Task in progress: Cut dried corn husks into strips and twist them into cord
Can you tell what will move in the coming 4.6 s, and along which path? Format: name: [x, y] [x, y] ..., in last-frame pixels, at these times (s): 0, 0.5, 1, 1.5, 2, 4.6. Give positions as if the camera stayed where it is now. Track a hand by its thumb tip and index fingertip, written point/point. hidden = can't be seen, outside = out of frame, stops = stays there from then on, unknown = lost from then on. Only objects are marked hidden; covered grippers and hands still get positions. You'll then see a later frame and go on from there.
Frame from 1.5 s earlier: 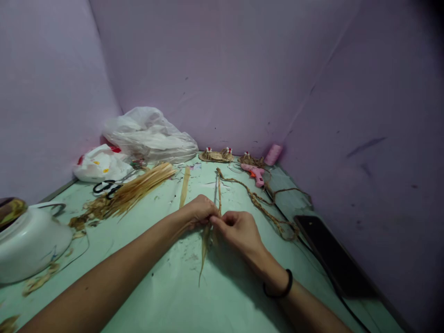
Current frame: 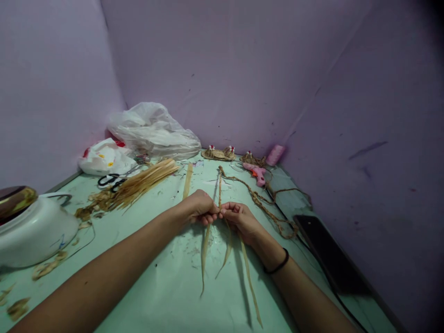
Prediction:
left hand: [218, 214]/[220, 216] [218, 216]/[216, 217] [219, 215]/[215, 215] [212, 218]/[212, 221] [224, 228]/[222, 226] [224, 224]/[222, 228]
right hand: [218, 211]/[220, 212] [223, 216]/[223, 221] [219, 215]/[219, 221] [218, 214]/[221, 219] stops

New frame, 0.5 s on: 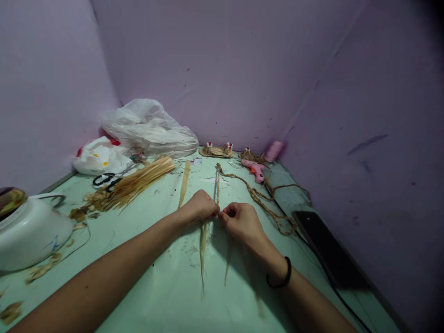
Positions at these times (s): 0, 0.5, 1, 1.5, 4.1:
left hand: [216, 214]/[214, 215] [217, 213]/[212, 213] [210, 216]/[210, 219] [222, 226]/[220, 224] [222, 222]/[219, 226]

